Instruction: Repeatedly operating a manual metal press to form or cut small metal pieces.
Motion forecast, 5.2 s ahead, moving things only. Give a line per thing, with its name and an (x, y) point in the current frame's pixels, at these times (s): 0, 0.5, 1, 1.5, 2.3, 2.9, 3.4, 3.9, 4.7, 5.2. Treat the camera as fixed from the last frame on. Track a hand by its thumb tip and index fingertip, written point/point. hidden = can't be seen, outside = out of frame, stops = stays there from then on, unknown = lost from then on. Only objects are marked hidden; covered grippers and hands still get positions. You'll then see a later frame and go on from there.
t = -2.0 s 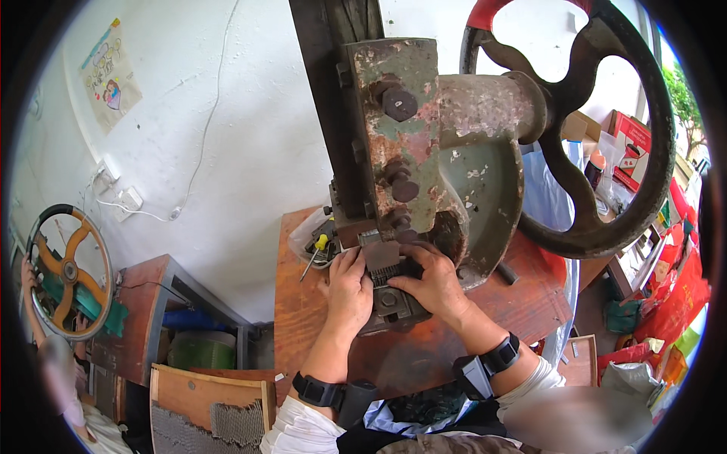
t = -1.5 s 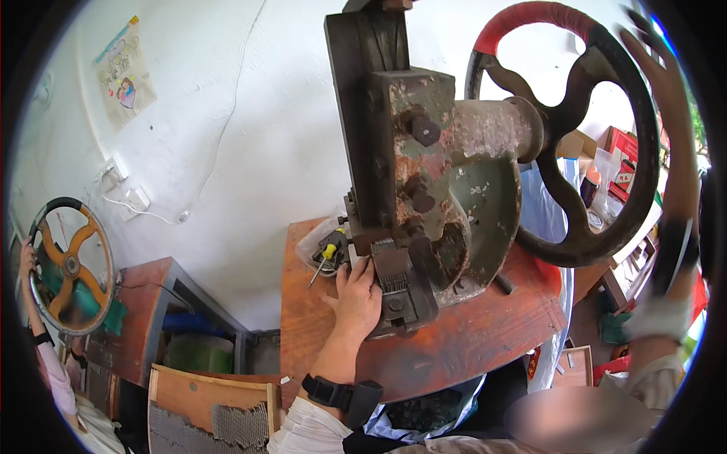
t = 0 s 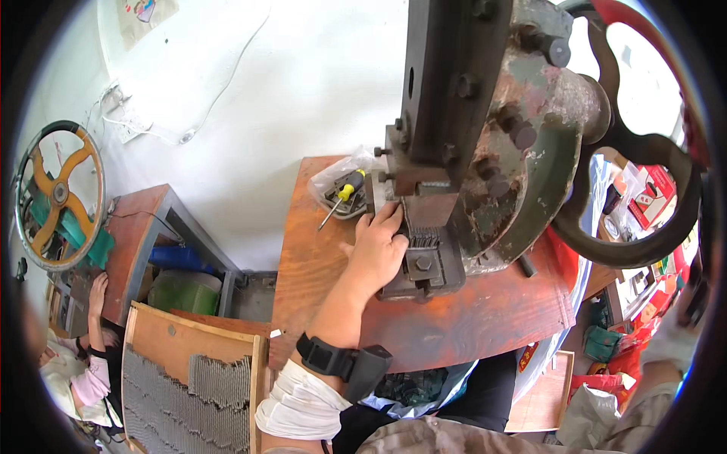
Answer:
stack of small gray metal strips: (423, 238) (385, 220) (328, 334) (382, 337) (368, 399) (173, 385) hidden hidden hidden hidden
stack of small gray metal strips: hidden hidden hidden hidden hidden (203, 374) (202, 373) (193, 363) (382, 219) (393, 242)
left hand: (397, 244)/(398, 207) (410, 237)/(390, 217) (353, 339)/(335, 313) (387, 352)/(358, 309) (354, 385)/(381, 385) (188, 371)/(170, 364) (206, 383)/(194, 368) (201, 378)/(186, 360) (408, 230)/(387, 221) (372, 226)/(380, 208)

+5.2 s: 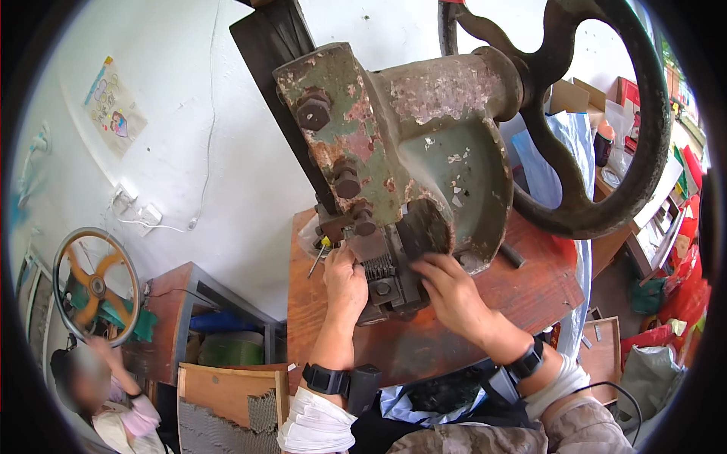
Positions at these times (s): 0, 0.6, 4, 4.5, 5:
stack of small gray metal strips: (378, 269) (385, 264) (349, 352) (365, 344) (376, 348)
left hand: (357, 260)/(359, 243) (359, 264)/(362, 241) (359, 362)/(337, 344) (372, 361)/(346, 338) (381, 357)/(360, 336)
right hand: (423, 290)/(414, 270) (389, 282)/(395, 237) (567, 270)/(562, 252) (466, 341)/(462, 333) (465, 339)/(463, 330)

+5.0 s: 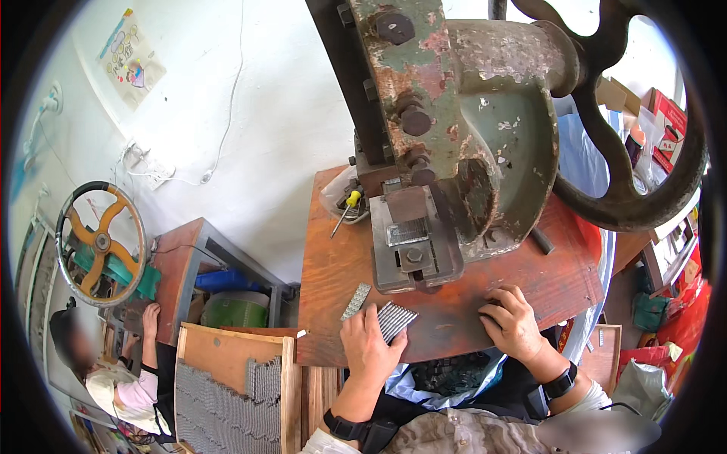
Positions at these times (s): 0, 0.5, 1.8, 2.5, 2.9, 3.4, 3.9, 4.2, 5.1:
stack of small gray metal strips: (393, 320) (403, 357) (407, 391) hidden hidden hidden hidden hidden hidden
stack of small gray metal strips: hidden hidden (253, 379) (253, 379) (253, 379) (251, 373) (266, 377) (263, 373) (412, 322)
single flat perforated metal strip: (356, 302) (356, 302) (356, 302) (368, 291) (220, 364) hidden hidden hidden hidden
left hand: (396, 331)/(378, 306) (410, 364)/(392, 340) (395, 378)/(419, 374) (360, 296)/(354, 290) (226, 358)/(223, 351) (250, 367)/(247, 361) (269, 383)/(257, 367) (271, 386)/(258, 366) (402, 340)/(402, 306)
right hand: (486, 320)/(485, 310) (478, 327)/(478, 315) (461, 331)/(461, 321) (466, 330)/(464, 323) (311, 375)/(297, 375) (261, 383)/(260, 376) (347, 367)/(336, 360) (388, 365)/(381, 359) (431, 333)/(420, 299)

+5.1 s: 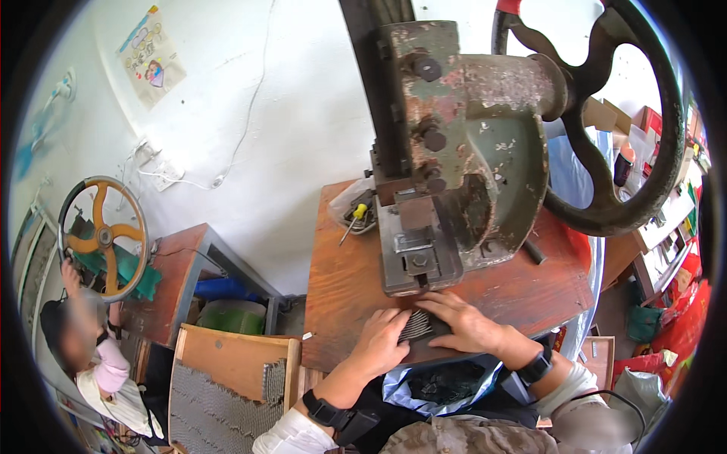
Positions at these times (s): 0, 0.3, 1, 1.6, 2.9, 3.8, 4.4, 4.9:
stack of small gray metal strips: (415, 326) (409, 325) (408, 325) (397, 235) (416, 239) stops
left hand: (404, 344)/(405, 312) (409, 343)/(399, 309) (403, 344)/(395, 311) (406, 240)/(391, 232) (394, 238)/(396, 214) stops
right hand: (433, 336)/(423, 304) (422, 349)/(427, 294) (418, 338)/(408, 303) (440, 343)/(432, 322) (432, 251)/(435, 236) (425, 246)/(436, 216) (431, 241)/(429, 220) (429, 245)/(430, 218)

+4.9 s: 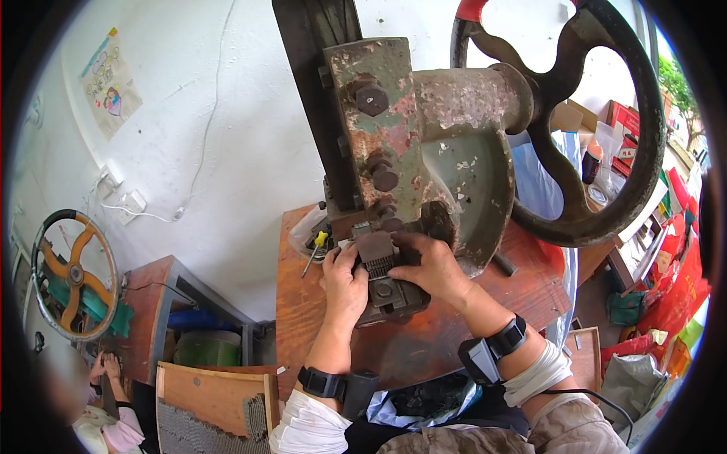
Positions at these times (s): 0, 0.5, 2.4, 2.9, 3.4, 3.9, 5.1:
stack of small gray metal strips: (381, 266) (389, 263) (359, 253) (368, 347) (360, 337) (329, 387) hidden
left hand: (359, 267)/(361, 242) (367, 269)/(369, 243) (371, 261)/(353, 251) (373, 366)/(349, 342) (367, 345)/(346, 328) (304, 368)/(338, 362) (264, 410)/(245, 406)

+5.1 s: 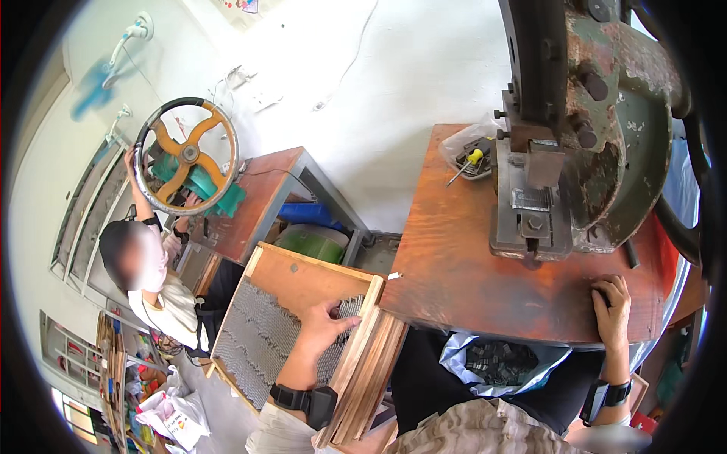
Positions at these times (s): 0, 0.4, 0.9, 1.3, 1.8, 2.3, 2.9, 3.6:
stack of small gray metal strips: (350, 309) (335, 299) (422, 285) (518, 293) (510, 294) (477, 239) (518, 203) (531, 197)
left hand: (351, 314)/(332, 306) (341, 310)/(329, 296) (418, 302)/(411, 271) (505, 314)/(512, 270) (502, 312)/(505, 273) (476, 256)/(467, 227) (503, 192)/(509, 177) (505, 194)/(513, 173)
right hand: (597, 294)/(598, 288) (596, 293)/(596, 287) (587, 297)/(589, 289) (516, 321)/(537, 261) (514, 312)/(513, 267) (526, 306)/(531, 279) (533, 296)/(539, 275) (521, 210)/(552, 176)

